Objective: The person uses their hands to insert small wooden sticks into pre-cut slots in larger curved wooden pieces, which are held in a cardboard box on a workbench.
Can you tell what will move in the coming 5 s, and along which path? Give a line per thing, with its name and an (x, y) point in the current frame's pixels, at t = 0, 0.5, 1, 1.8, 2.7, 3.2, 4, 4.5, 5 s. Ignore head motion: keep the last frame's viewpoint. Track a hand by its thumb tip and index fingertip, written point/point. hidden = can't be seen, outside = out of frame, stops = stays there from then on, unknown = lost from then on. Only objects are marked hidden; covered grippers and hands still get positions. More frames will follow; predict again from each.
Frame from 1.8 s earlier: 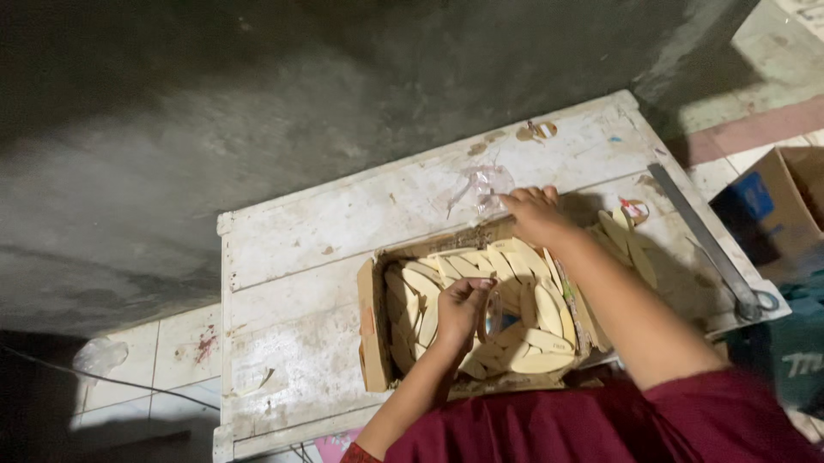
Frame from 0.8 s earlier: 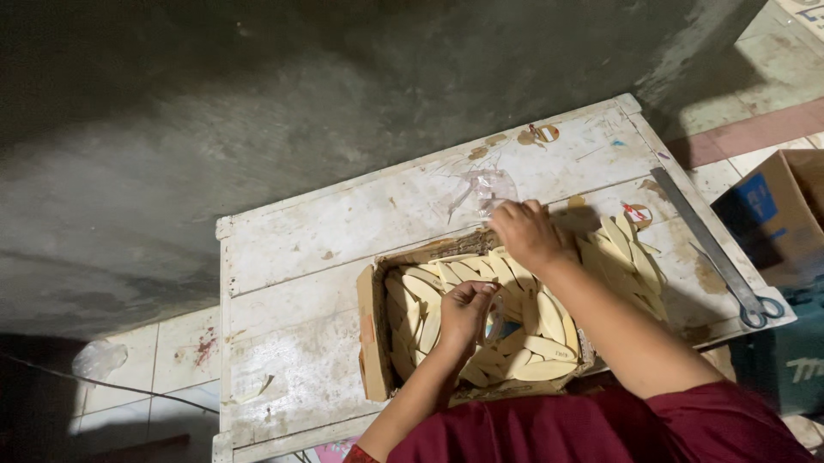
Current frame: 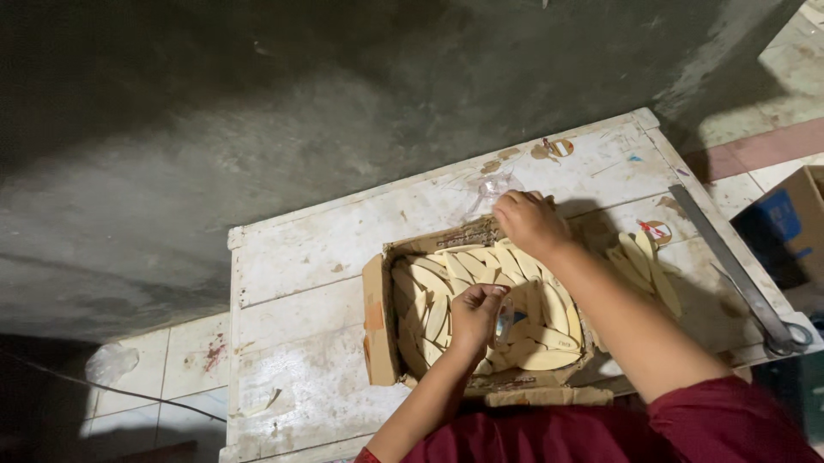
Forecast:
roll of white tape: (500, 322) (507, 323) (513, 321) (506, 328) (504, 325) (520, 322) (531, 322) (544, 314) (545, 313)
leaf-shaped wooden piece: hidden hidden hidden hidden (462, 278) (462, 278) (462, 278) (459, 274) (498, 298)
left hand: (499, 289)/(505, 291) (508, 295)/(512, 299) (514, 295)/(517, 299) (508, 296)/(512, 297) (498, 298)/(499, 286) (513, 309)/(507, 289) (516, 320)/(514, 301) (488, 309)/(474, 288) (496, 305)/(508, 298)
right hand: (496, 213)/(503, 214) (488, 227)/(489, 228) (485, 226)/(489, 222) (505, 236)/(506, 231) (528, 278)/(521, 271) (527, 294)/(514, 288) (525, 310)/(524, 308) (537, 293)/(540, 292) (539, 294)/(541, 289)

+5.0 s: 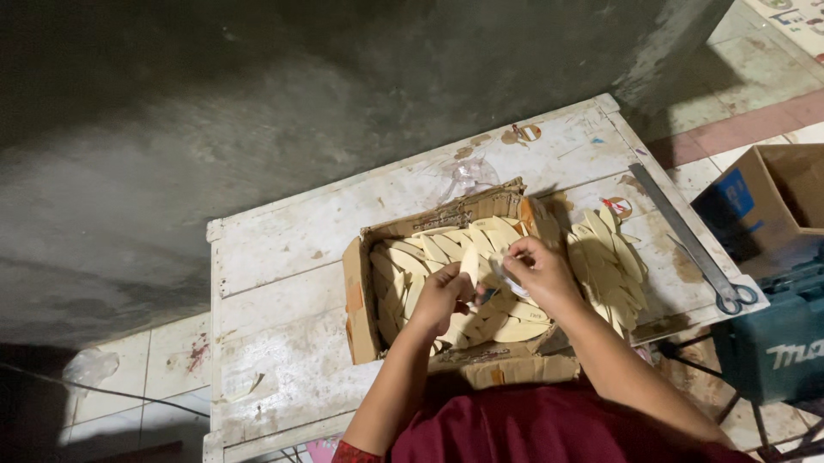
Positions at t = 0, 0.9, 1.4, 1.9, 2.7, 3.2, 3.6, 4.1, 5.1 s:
roll of white tape: (512, 279) (518, 287) (503, 299) (498, 297) (497, 299) (498, 308) (499, 313) (504, 296) hidden
leaf-shaped wooden piece: (469, 268) (480, 267) (475, 282) stops
left hand: (468, 276)/(480, 270) (474, 278)/(475, 274) (484, 287)/(482, 275) (480, 283)/(480, 270) (482, 285)/(485, 269) (477, 280)/(481, 272) (466, 283)/(467, 276) (468, 276)/(471, 270) (464, 292)/(474, 278)
right hand: (506, 262)/(508, 257) (503, 283)/(505, 279) (492, 294)/(494, 291) (487, 284)/(488, 283) (485, 279)/(489, 281) (484, 285)/(485, 279) (488, 293)/(485, 291) (489, 291)/(484, 296) (494, 290)/(502, 300)

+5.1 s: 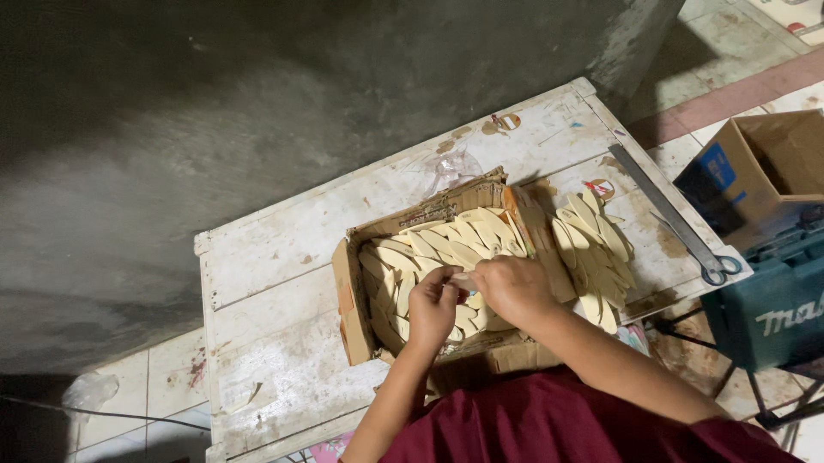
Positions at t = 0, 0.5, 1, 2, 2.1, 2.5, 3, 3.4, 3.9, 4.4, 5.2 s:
leaf-shaped wooden piece: (461, 278) (464, 282) (465, 281) (462, 280) (461, 280) (461, 279) (464, 283) (463, 281) (461, 279) (460, 276) (455, 254)
left hand: (452, 285)/(460, 271) (459, 280)/(461, 272) (454, 279)/(457, 274) (449, 281)/(451, 273) (449, 281)/(451, 274) (447, 280)/(450, 273) (458, 278)/(460, 283) (448, 281)/(449, 282) (443, 277)/(450, 279) (444, 273)/(452, 277) (439, 252)/(448, 259)
right hand: (481, 280)/(490, 290) (480, 280)/(492, 290) (474, 278)/(488, 287) (471, 276)/(484, 282) (468, 275)/(483, 279) (476, 271)/(480, 280) (476, 280)/(471, 272) (479, 287)/(486, 295) (473, 279)/(486, 282) (470, 274)/(483, 259) (471, 249)/(477, 257)

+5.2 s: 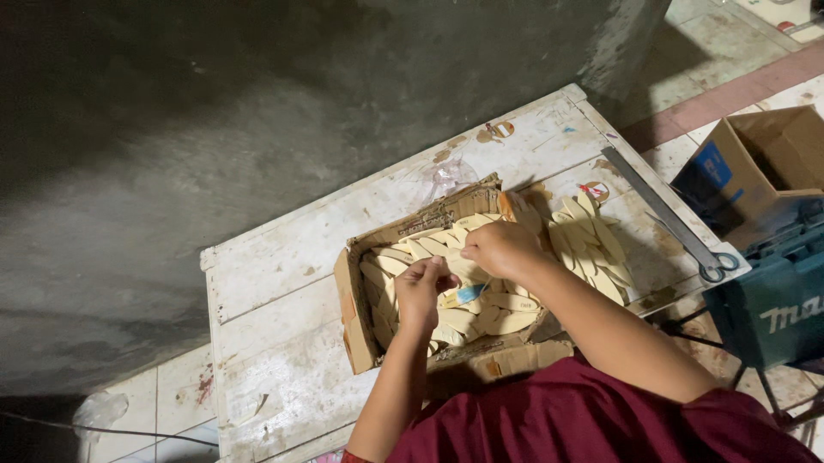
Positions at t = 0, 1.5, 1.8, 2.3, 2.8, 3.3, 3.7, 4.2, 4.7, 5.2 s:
left hand: (437, 258)/(446, 264) (443, 251)/(447, 256) (440, 252)/(446, 255) (434, 254)/(445, 267) (458, 255)/(463, 270) (459, 258)/(462, 263) (459, 259)/(462, 262) (462, 258)/(463, 266) (460, 256)/(462, 262) (460, 255)/(462, 259)

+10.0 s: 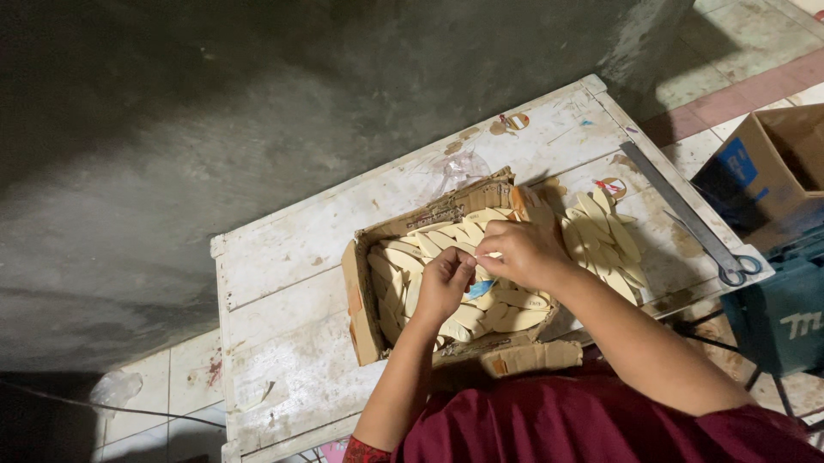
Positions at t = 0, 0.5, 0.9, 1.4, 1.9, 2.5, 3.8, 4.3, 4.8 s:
roll of white tape: (505, 261) (507, 251) (508, 243) (488, 243) (485, 272) (492, 249) (496, 241) (483, 262) (492, 255)
leaf-shaped wooden piece: (482, 257) (470, 260) (465, 272) (468, 271) (472, 277) (467, 291) (474, 280) stops
right hand: (480, 261)/(485, 259) (480, 259)/(490, 266) (493, 233)/(494, 229) (480, 253)/(481, 226) (477, 261)/(462, 242) (470, 280)/(472, 229) (485, 254)/(484, 224) (483, 257)/(482, 238) (487, 252)/(485, 233)

